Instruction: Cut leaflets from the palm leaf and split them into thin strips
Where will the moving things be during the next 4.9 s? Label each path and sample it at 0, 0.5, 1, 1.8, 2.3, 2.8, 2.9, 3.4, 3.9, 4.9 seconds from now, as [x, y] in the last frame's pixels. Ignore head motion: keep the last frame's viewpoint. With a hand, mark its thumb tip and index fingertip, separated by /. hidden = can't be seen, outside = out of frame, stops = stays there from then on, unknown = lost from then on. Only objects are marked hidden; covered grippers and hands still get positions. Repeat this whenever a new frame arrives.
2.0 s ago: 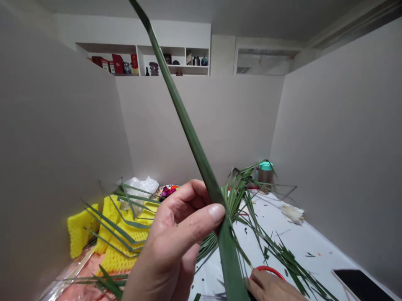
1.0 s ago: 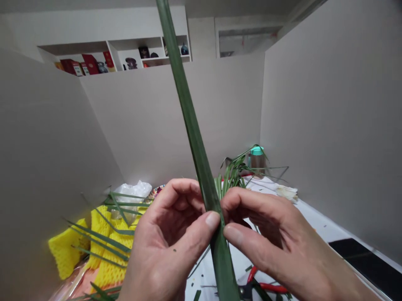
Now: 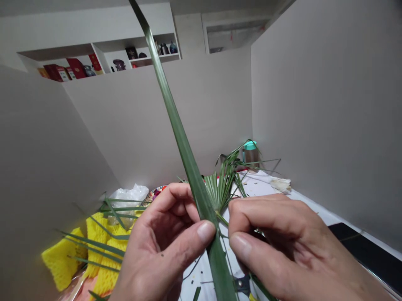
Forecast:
long green palm leaflet: [202, 201] [208, 205] [213, 210] [238, 214] [220, 208] [203, 203] [196, 202] [198, 212] [199, 223] [198, 213]
thin palm leaf strip: [225, 237] [229, 239] [233, 234] [252, 202] [307, 155] hidden hidden hidden hidden hidden
left hand: [222, 216]/[210, 200] [229, 219]/[216, 207] [231, 229]/[220, 216] [259, 247]/[249, 234] unknown
right hand: [233, 236]/[263, 267] [231, 236]/[259, 269] [238, 229]/[274, 264] [251, 188]/[282, 224] [315, 138]/[343, 177] unknown

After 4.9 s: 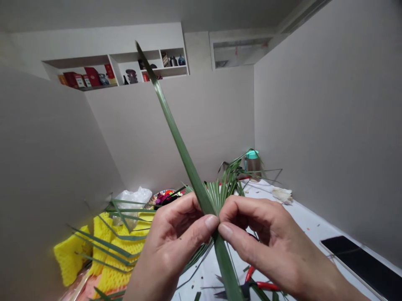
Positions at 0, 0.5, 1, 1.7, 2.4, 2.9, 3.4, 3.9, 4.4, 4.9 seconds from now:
long green palm leaflet: [208, 209] [209, 212] [208, 208] [209, 207] [211, 208] [212, 202] [209, 202] [208, 206] [210, 205] [210, 203]
left hand: [223, 213]/[232, 206] [224, 222]/[232, 216] [218, 211]/[226, 218] [219, 209]/[217, 229] [219, 205]/[221, 226] [216, 198]/[214, 228] [212, 191]/[208, 210] [214, 197]/[208, 209] [214, 198]/[211, 211] [216, 201]/[211, 212]
right hand: [219, 231]/[236, 250] [225, 235]/[243, 255] [221, 229]/[234, 249] [218, 228]/[238, 248] [223, 230]/[240, 248] [219, 208]/[227, 222] [211, 202]/[217, 206] [211, 205]/[216, 201] [213, 206]/[217, 202] [210, 204]/[214, 208]

